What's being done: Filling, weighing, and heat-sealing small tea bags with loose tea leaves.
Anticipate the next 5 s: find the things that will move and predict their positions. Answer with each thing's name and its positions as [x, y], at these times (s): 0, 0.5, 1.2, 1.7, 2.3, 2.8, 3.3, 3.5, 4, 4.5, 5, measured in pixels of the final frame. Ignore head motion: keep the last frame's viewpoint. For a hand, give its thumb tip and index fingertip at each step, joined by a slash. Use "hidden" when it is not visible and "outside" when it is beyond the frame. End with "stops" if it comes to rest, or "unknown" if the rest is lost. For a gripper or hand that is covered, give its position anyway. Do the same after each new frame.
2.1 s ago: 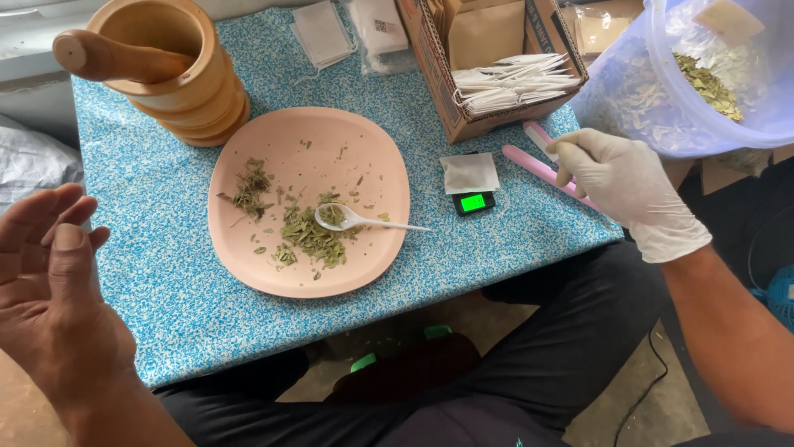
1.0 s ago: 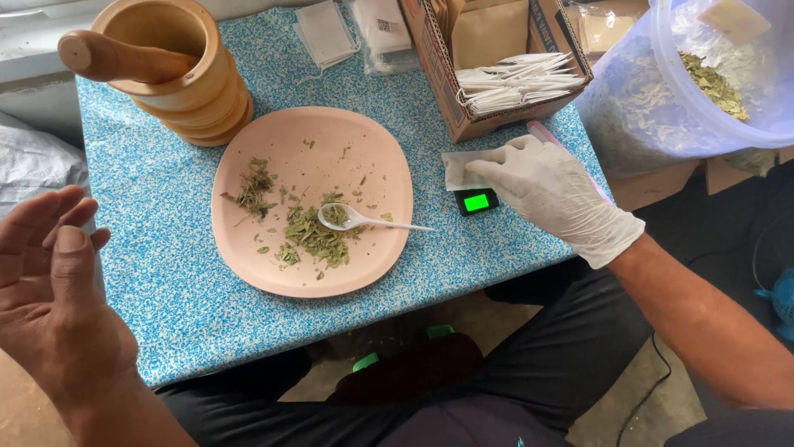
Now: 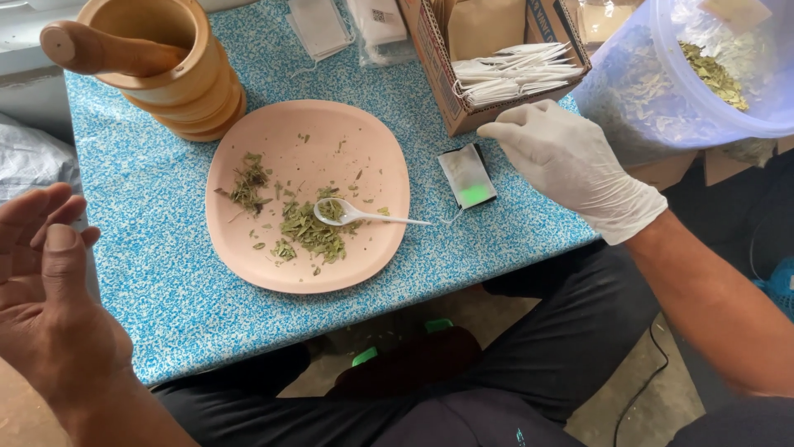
white tea bag with string: [466, 175] [463, 175] [475, 161] [474, 148] [474, 150] [475, 147] [475, 151] [475, 151] [475, 150] [475, 150] [446, 175]
left hand: [61, 231]/[47, 199] [70, 223]/[51, 196] [70, 223]/[49, 197] [66, 228]/[50, 200] [69, 224]/[50, 199] [72, 224]/[48, 197] [71, 222]/[50, 198] [72, 222]/[48, 198] [70, 221]/[49, 198] [70, 222]/[45, 195] [245, 224]/[236, 191]
right hand: [509, 136]/[486, 131] [467, 230]/[447, 181] [490, 158]/[479, 149] [480, 143]/[466, 126] [485, 145]/[474, 130] [493, 131]/[469, 117] [489, 138]/[467, 116] [485, 142]/[470, 115] [491, 139]/[471, 113] [484, 138]/[472, 113] [463, 169]/[435, 109]

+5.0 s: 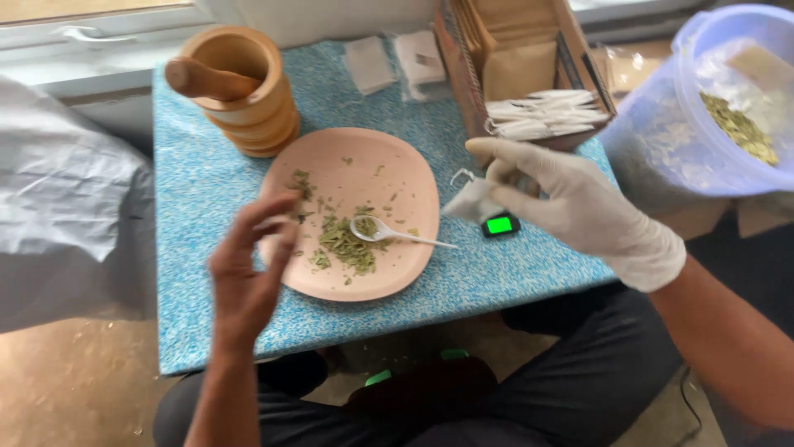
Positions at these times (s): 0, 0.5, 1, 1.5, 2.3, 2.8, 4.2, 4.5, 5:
white tea bag with string: [475, 201] [389, 243] [392, 234] [389, 240] [326, 215] [356, 238] [411, 202] stops
pink heat-sealing iron: [593, 202] [593, 202] [593, 202] [593, 202] [589, 195] [611, 198] [471, 182] [464, 180] [456, 183]
left hand: [296, 229]/[292, 200] [383, 254]/[381, 238] [377, 242]/[377, 233] [394, 254]/[396, 238] [320, 227]/[294, 198] [350, 248]/[330, 188] [416, 209]/[396, 149] [413, 211]/[391, 152] [400, 215]/[354, 149]
right hand: [491, 196]/[470, 143] [403, 256]/[383, 234] [402, 242]/[392, 231] [405, 242]/[410, 241] [561, 208]/[589, 173] [592, 212]/[591, 180] [460, 200]/[436, 179] [453, 197]/[430, 181] [449, 200]/[427, 177]

